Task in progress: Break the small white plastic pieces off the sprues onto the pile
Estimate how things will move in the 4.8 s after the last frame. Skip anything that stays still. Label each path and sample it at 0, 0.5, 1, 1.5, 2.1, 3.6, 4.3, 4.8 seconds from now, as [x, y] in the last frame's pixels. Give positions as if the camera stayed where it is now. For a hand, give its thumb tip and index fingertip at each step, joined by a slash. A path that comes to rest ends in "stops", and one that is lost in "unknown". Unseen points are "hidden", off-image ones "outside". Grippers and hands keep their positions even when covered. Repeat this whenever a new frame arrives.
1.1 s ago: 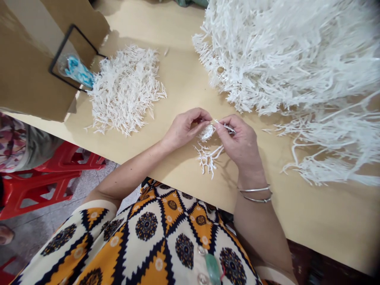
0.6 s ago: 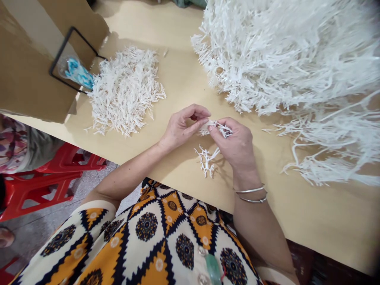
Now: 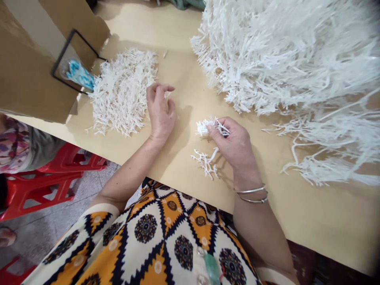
white plastic branched sprue: [213, 145] [213, 145] [216, 146] [213, 147] [216, 145] [217, 141] [223, 142] [220, 138]
left hand: [173, 94]/[171, 90] [209, 120]/[203, 121] [207, 116]/[202, 118] [174, 91]/[169, 91] [208, 119]/[202, 121] [194, 107]/[189, 89] [192, 104]/[189, 102] [207, 120]/[210, 111]
right hand: [210, 128]/[213, 131] [206, 132]/[211, 127] [205, 128]/[206, 129] [206, 130]/[209, 133] [208, 128]/[212, 128] [215, 123]/[218, 124] [226, 120]/[228, 122] [220, 121]/[221, 121]

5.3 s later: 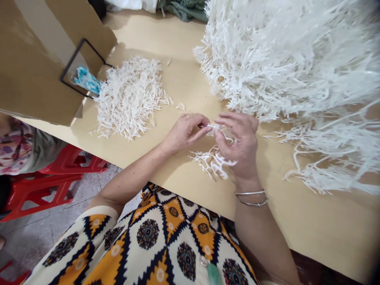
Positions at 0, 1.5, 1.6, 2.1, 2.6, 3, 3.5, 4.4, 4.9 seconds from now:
white plastic branched sprue: [217, 149] [210, 152] [210, 152] [210, 151] [209, 151] [204, 148] [220, 149] [210, 147] [202, 150]
left hand: [214, 129]/[207, 128] [215, 133]/[210, 126] [214, 133]/[209, 126] [213, 128]/[209, 128] [213, 128]/[210, 125] [216, 132]/[208, 130] [220, 140]/[212, 140] [216, 128]/[207, 128] [211, 130]/[206, 133]
right hand: [216, 131]/[216, 121] [215, 128]/[215, 129] [215, 127]/[214, 129] [214, 129]/[213, 129] [213, 130]/[212, 131] [214, 131]/[215, 132] [229, 126]/[231, 129] [214, 129]/[214, 128] [214, 131]/[214, 131]

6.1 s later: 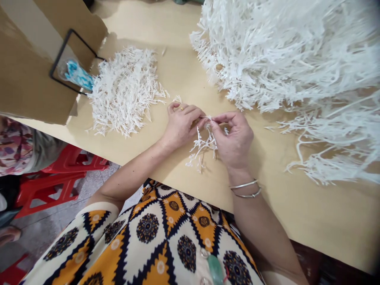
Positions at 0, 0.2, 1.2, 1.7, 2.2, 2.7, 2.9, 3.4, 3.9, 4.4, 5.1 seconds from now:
white plastic branched sprue: [204, 142] [204, 143] [212, 141] [220, 131] [212, 135] [211, 134] [205, 135] [207, 134] [205, 137] [213, 135] [209, 134]
left hand: [209, 118]/[203, 120] [209, 120]/[205, 124] [210, 119]/[210, 111] [208, 113]/[203, 116] [208, 111]/[202, 117] [208, 112]/[206, 114] [210, 117]/[209, 115] [210, 119]/[206, 118] [205, 119]/[208, 121] [181, 93]/[175, 79] [214, 125]/[208, 123]
right hand: [213, 123]/[216, 121] [215, 123]/[215, 120] [218, 120]/[221, 118] [223, 117]/[227, 111] [214, 123]/[219, 116] [217, 119]/[223, 113] [208, 125]/[216, 110] [213, 125]/[218, 120] [214, 127]/[213, 126] [220, 122]/[223, 121] [215, 124]/[218, 122]

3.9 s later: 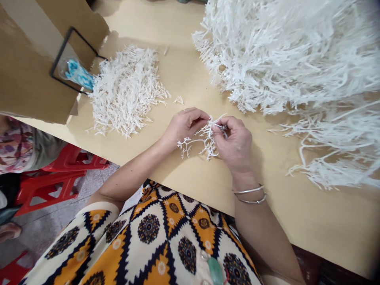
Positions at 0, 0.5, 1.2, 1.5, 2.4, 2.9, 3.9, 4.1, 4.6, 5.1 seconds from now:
white plastic branched sprue: [206, 139] [214, 137] [210, 136] [207, 137] [211, 139] [214, 137] [221, 140] [223, 138] [223, 140] [218, 133]
left hand: [206, 120]/[209, 122] [182, 94]/[176, 79] [215, 127]/[209, 125] [213, 127]/[205, 128] [176, 94]/[165, 77] [175, 98]/[181, 98] [215, 126]/[207, 124] [214, 124]/[207, 123] [216, 127]/[210, 128] [218, 140]/[216, 140]
right hand: [215, 128]/[214, 128] [222, 124]/[224, 123] [217, 125]/[219, 123] [214, 126]/[216, 125] [220, 125]/[222, 122] [219, 126]/[225, 120] [213, 125]/[220, 112] [216, 122]/[223, 116] [216, 122]/[223, 117] [220, 118]/[224, 115]

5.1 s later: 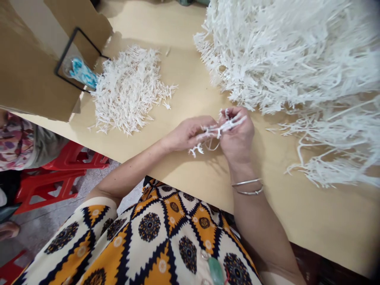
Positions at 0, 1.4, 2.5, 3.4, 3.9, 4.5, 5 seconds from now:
white plastic branched sprue: [217, 131] [211, 123] [231, 144] [224, 151] [231, 150] [226, 149] [230, 146]
left hand: [218, 137]/[216, 138] [211, 110]/[199, 118] [213, 122]/[206, 125] [217, 129]/[208, 132] [214, 119]/[209, 118] [218, 125]/[210, 127] [201, 113]/[196, 114]
right hand: [220, 117]/[223, 114] [347, 140]/[328, 119] [220, 119]/[218, 120] [218, 119]/[220, 127] [222, 116]/[222, 125] [218, 119]/[216, 126] [226, 112]/[226, 121]

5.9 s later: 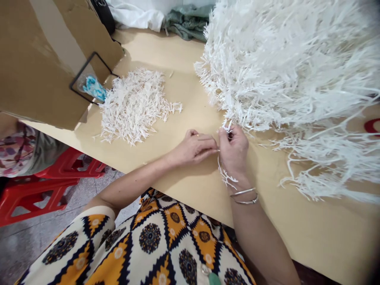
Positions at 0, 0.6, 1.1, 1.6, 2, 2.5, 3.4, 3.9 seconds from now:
white plastic branched sprue: [221, 158] [263, 215] hidden hidden hidden hidden hidden hidden
white plastic sprue with leafy pieces: [325, 164] [325, 164] [325, 164] [325, 164] [325, 164] [316, 156] [261, 159] [263, 146]
left hand: [219, 150]/[212, 152] [183, 113]/[166, 99] [202, 132]/[202, 117] [204, 128]/[201, 110] [205, 129]/[203, 113] [209, 131]/[208, 117] [202, 123]/[201, 122] [196, 119]/[194, 118]
right hand: [221, 130]/[224, 138] [252, 223]/[241, 216] [254, 241]/[238, 224] [220, 122]/[215, 121] [230, 141]/[232, 138] [244, 156]/[273, 140] [229, 151]/[232, 128] [254, 153]/[259, 147]

